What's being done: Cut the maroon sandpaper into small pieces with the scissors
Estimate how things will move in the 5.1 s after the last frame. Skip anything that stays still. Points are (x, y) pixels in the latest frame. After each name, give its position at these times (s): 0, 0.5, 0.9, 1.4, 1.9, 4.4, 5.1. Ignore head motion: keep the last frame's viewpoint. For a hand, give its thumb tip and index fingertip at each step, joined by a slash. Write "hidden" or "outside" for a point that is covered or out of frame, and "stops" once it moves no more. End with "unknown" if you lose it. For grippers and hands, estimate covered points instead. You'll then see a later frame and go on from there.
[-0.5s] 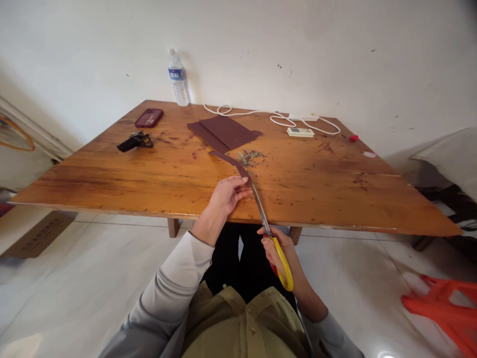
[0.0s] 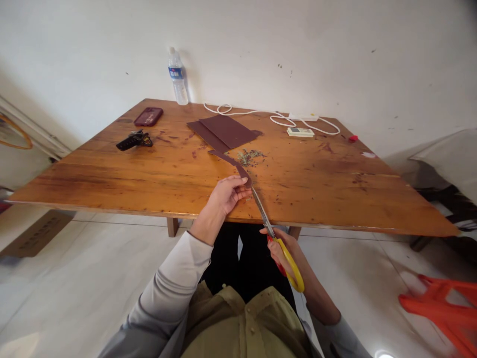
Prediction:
narrow maroon sandpaper strip: (234, 163) (242, 164) (244, 162) (239, 158) (242, 161) stops
left hand: (248, 180)/(243, 181) (256, 181)/(250, 182) (258, 181)/(252, 182) (252, 179)/(245, 179) stops

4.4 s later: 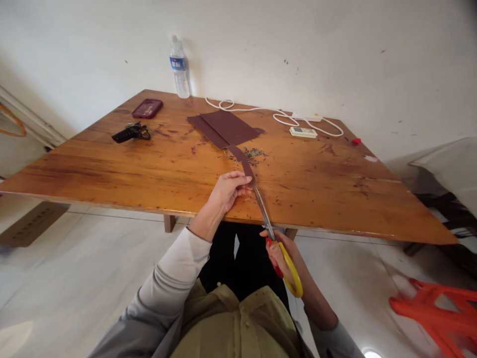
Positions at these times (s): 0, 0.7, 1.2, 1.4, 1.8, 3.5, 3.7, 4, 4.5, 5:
red and yellow handled scissors: (272, 237) (267, 234) (264, 234) (264, 234) (263, 234) (272, 231) (271, 232) (270, 233) (265, 231) (261, 232)
right hand: (268, 243)/(261, 238) (260, 237)/(255, 234) (259, 234)/(252, 233) (259, 234)/(252, 233) (257, 234)/(252, 235) (265, 238)/(261, 234) unknown

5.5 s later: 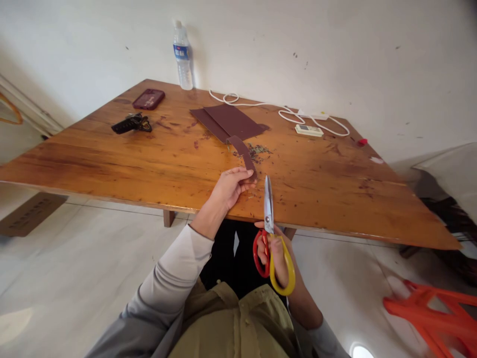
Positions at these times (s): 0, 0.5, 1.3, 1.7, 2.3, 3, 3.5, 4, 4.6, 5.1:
red and yellow handled scissors: (270, 230) (262, 223) (260, 223) (280, 228) (253, 241) (246, 244) (249, 244) (276, 230) (266, 233) (266, 233)
narrow maroon sandpaper strip: (245, 153) (256, 163) (253, 161) (246, 159) stops
left hand: (255, 172)/(249, 174) (262, 182)/(256, 183) (259, 177)/(253, 179) (250, 171)/(248, 172) (251, 172)/(248, 174) (251, 172)/(249, 174) (251, 173)/(248, 175) (256, 173)/(249, 176) stops
right hand: (271, 233)/(256, 228) (258, 228)/(249, 225) (264, 234)/(251, 240) (265, 237)/(269, 240) (260, 241)/(263, 226) (257, 237)/(256, 225) (260, 244)/(258, 229) (270, 240)/(262, 244) (260, 251)/(255, 248) (261, 248)/(256, 245)

